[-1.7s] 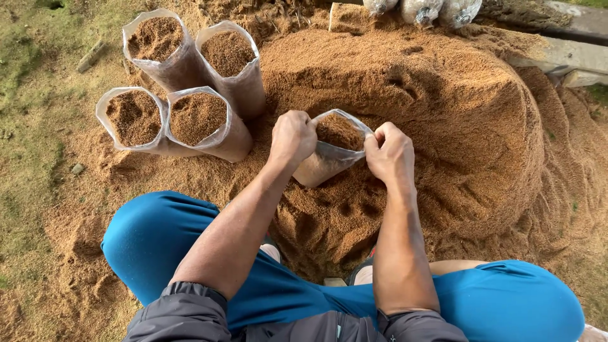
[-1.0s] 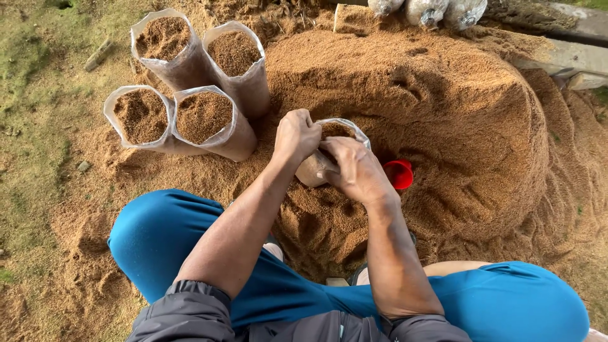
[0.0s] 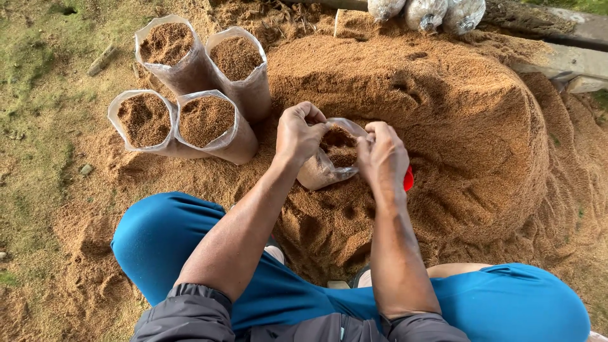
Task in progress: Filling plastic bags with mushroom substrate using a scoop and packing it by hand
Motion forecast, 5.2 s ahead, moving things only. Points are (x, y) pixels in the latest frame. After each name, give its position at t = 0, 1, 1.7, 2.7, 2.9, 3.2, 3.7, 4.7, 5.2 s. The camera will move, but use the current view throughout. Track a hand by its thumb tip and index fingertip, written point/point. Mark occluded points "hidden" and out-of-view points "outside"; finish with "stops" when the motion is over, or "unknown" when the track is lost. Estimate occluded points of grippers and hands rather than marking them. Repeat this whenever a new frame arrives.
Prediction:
clear plastic bag of substrate: (333, 153) (337, 139) (334, 141) (340, 137) (340, 136) (340, 136) (339, 137) (342, 138) (346, 133)
red plastic funnel scoop: (408, 179) (408, 179) (408, 179) (417, 146) (398, 145) (390, 149) (383, 153) (394, 112) (416, 109)
left hand: (329, 128)/(326, 124) (321, 147)/(317, 124) (324, 150)/(310, 140) (327, 141)/(318, 149) (328, 139)/(319, 148) (329, 140)/(323, 148) (327, 142)/(323, 148) (347, 131)/(346, 142) (335, 134)/(333, 142)
right hand: (362, 138)/(371, 128) (328, 150)/(323, 136) (346, 145)/(344, 127) (419, 154)/(429, 147) (388, 153)/(401, 141) (376, 156)/(394, 149) (367, 153)/(384, 150) (364, 120)/(403, 96) (403, 124)/(432, 104)

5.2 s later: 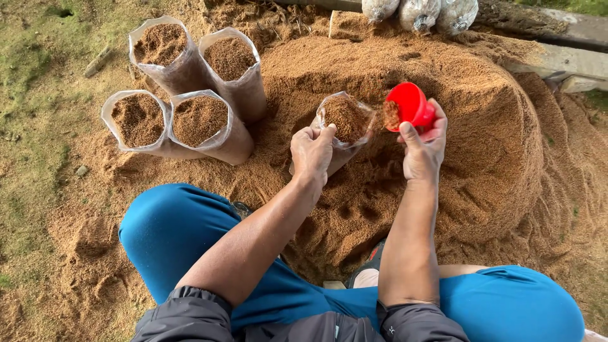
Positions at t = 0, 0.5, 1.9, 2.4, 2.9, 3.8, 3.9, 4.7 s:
clear plastic bag of substrate: (342, 130) (339, 134) (332, 141) (327, 142) (330, 139) (326, 136) (327, 138) (333, 145)
red plastic funnel scoop: (410, 105) (394, 153) (407, 149) stops
left hand: (331, 131)/(330, 140) (327, 137)/(325, 147) (313, 125)/(315, 111) (319, 128)/(322, 115) (317, 138)/(308, 128) (315, 142)/(306, 131) (318, 142)/(305, 128) (311, 134)/(311, 125)
right hand: (398, 120)/(427, 101) (380, 146)/(408, 145) (326, 175)/(322, 136) (325, 172)/(335, 114) (333, 167)/(337, 147) (326, 158)/(328, 133) (330, 150)/(336, 126) (355, 117)/(364, 113)

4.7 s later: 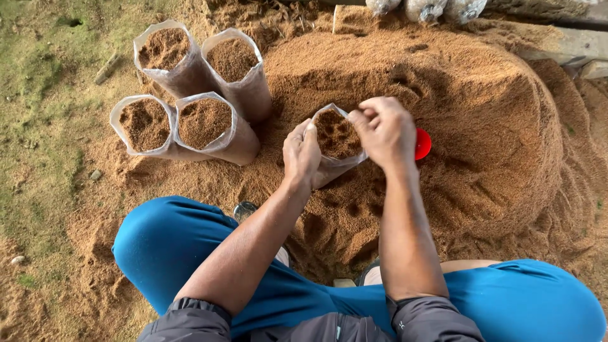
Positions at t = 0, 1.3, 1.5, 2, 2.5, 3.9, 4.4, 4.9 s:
clear plastic bag of substrate: (336, 143) (339, 137) (340, 137) (343, 133) (349, 133) (337, 134) (338, 140) (325, 150)
red plastic funnel scoop: (421, 143) (382, 154) (382, 154) (408, 123) (397, 97) (398, 136) (379, 165) (379, 165)
left hand: (313, 132)/(314, 122) (319, 122)/(314, 115) (317, 122)/(313, 116) (325, 118)/(314, 109) (333, 109)/(323, 102) (334, 138)/(311, 111) (317, 139)/(313, 114) (294, 150)/(292, 153)
right hand: (358, 112)/(367, 108) (377, 165)/(386, 149) (377, 155)/(389, 152) (415, 128)/(411, 125) (389, 108)/(419, 88) (403, 131)/(428, 139) (355, 125)/(372, 113) (358, 128)/(353, 128)

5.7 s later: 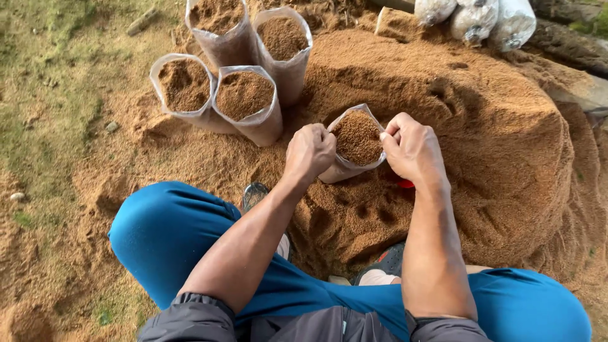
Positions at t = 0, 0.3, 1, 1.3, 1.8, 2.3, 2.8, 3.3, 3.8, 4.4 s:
clear plastic bag of substrate: (355, 143) (323, 139) (174, 146) (163, 127) (172, 118) stops
left hand: (327, 140)/(328, 148) (290, 139)/(290, 151) (134, 129)/(133, 143) (119, 112)/(122, 117) (130, 99)/(137, 108) (142, 98)/(141, 107) (153, 108)/(147, 122) (157, 104)/(146, 114) (178, 111)/(128, 93) (160, 97)/(124, 93)
right hand: (385, 140)/(387, 141) (357, 140)/(356, 141) (194, 137)/(197, 139) (186, 115)/(188, 117) (204, 104)/(202, 109) (201, 103)/(203, 102) (191, 109)/(202, 104) (190, 110)/(203, 104) (188, 112)/(202, 105) (197, 121)/(204, 119)

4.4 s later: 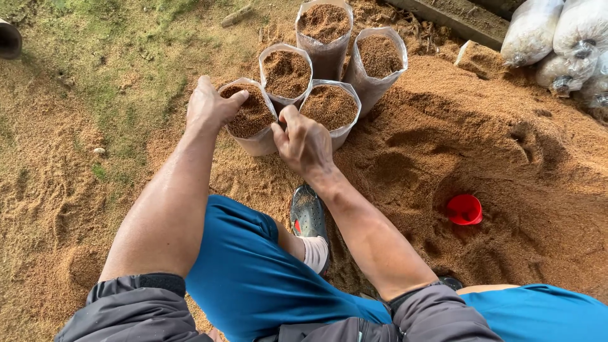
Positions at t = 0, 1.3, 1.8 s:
left hand: (244, 94)/(213, 86) (221, 91)/(224, 97) (222, 92)/(229, 99)
right hand: (276, 123)/(282, 122) (306, 93)/(311, 86) (305, 95)/(309, 82)

